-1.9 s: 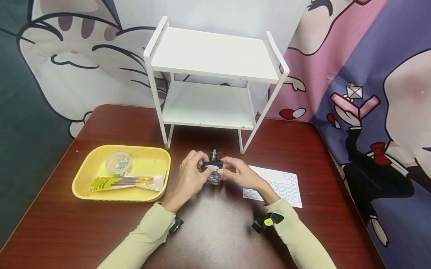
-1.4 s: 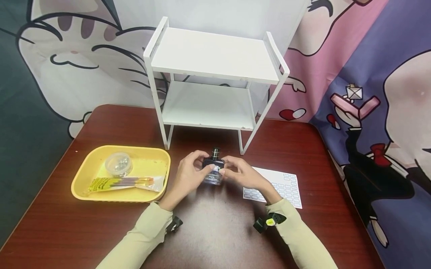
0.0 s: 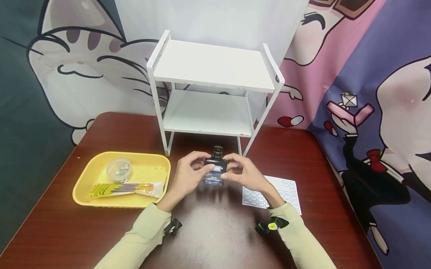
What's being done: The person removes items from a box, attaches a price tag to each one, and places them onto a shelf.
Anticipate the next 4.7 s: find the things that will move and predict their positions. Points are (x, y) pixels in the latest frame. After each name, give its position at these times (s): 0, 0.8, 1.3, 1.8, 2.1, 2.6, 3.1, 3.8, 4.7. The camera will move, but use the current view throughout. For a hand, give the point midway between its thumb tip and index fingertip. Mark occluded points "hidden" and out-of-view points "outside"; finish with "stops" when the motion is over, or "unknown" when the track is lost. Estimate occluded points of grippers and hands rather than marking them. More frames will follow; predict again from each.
blue perfume bottle: (215, 167) (214, 167) (226, 153) (240, 116) (240, 94) (227, 59) (208, 51) (191, 47) (186, 45)
left hand: (212, 162) (198, 140) (158, 77) (156, 76) stops
right hand: (220, 170) (221, 166) (233, 153) (250, 116) (251, 94) (235, 61) (217, 49) (199, 46) (195, 44)

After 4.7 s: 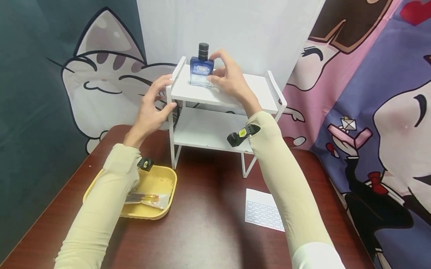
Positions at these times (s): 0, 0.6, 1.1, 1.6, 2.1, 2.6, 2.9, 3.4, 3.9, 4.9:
left hand: (172, 92) (173, 92) (172, 92) (172, 91) (172, 90) (170, 93) (170, 97) (167, 104) (148, 137) (106, 174)
right hand: (209, 67) (208, 67) (213, 63) (222, 69) (238, 109) (223, 136) (217, 144) (208, 154) (193, 171) (151, 181)

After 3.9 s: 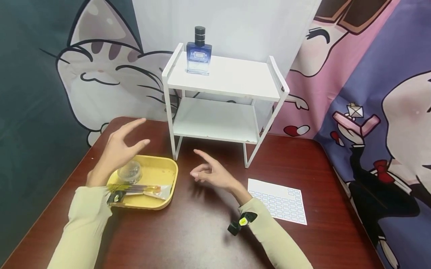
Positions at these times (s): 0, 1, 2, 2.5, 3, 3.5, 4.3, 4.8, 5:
pack of paintbrushes: (134, 190) (134, 190) (133, 190) (134, 190) (133, 191) (136, 189) (143, 185) (148, 174) (157, 169)
left hand: (145, 130) (106, 168) (108, 170) (106, 168) (104, 168) (103, 167) (96, 164) (102, 165) (102, 166)
right hand: (193, 163) (151, 174) (138, 192) (143, 192) (142, 190) (140, 188) (147, 180) (158, 170) (164, 165)

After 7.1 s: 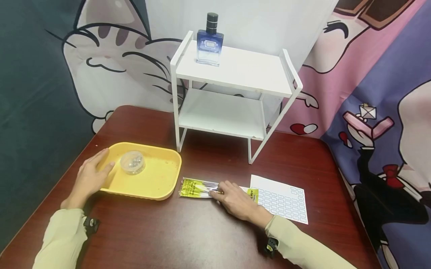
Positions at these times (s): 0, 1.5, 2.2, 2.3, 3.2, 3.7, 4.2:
sheet of price labels: (279, 199) (280, 199) (280, 213) (281, 210) (283, 202) (289, 192) (279, 184)
left hand: (107, 155) (219, 173) (246, 176) (246, 176) (253, 178) (255, 174) (252, 160)
right hand: (212, 197) (289, 194) (297, 202) (293, 201) (294, 202) (308, 184) (302, 175)

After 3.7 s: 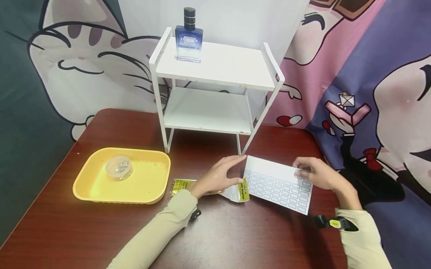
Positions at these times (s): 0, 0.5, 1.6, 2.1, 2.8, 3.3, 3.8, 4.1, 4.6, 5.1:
sheet of price labels: (277, 185) (267, 177) (226, 164) (228, 170) (226, 182) (229, 184) (231, 184) (231, 184) (232, 183) (228, 183)
left hand: (244, 169) (241, 156) (198, 145) (201, 141) (229, 156) (229, 163) (229, 164) (230, 163) (232, 160) (230, 163)
right hand: (295, 175) (289, 166) (256, 157) (250, 160) (242, 166) stops

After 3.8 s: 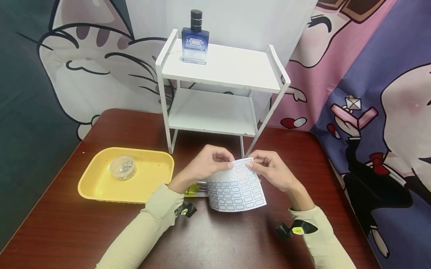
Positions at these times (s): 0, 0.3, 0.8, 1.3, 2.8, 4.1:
left hand: (233, 165) (234, 164) (237, 162) (234, 165) (232, 156) (232, 153)

